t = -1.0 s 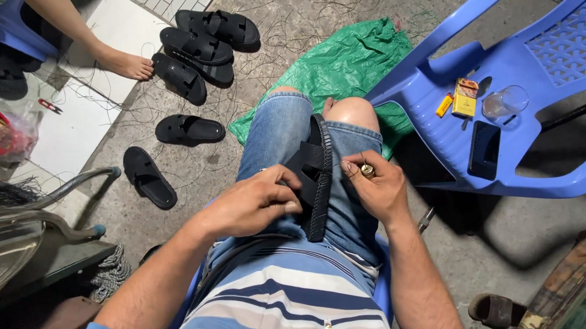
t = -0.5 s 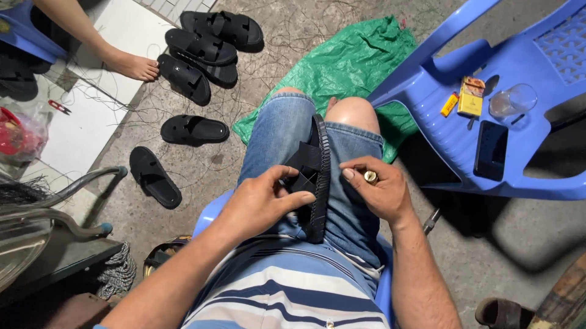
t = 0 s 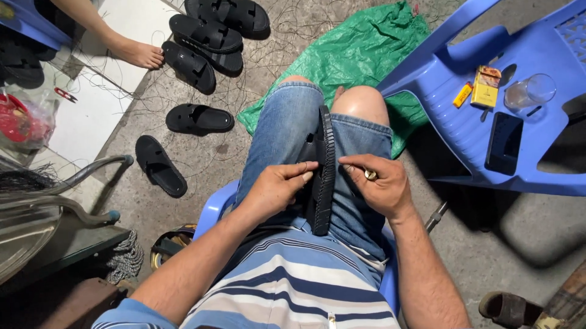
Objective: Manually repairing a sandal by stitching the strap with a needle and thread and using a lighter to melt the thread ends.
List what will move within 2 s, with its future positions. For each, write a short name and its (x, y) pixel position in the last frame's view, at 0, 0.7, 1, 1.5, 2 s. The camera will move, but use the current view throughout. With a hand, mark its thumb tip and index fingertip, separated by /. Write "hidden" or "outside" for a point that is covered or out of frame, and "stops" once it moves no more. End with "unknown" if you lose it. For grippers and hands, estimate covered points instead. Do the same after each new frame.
black slide sandal: (321, 172) (341, 168) stops
brass-handled stitching awl: (370, 175) (403, 152) (418, 143) (299, 92) (316, 103)
cigarette: (331, 321) (331, 321) (331, 321) (254, 200) (210, 131)
left hand: (308, 177)/(312, 167) (165, 151)/(171, 144) outside outside/(39, 140) (110, 116)/(123, 101)

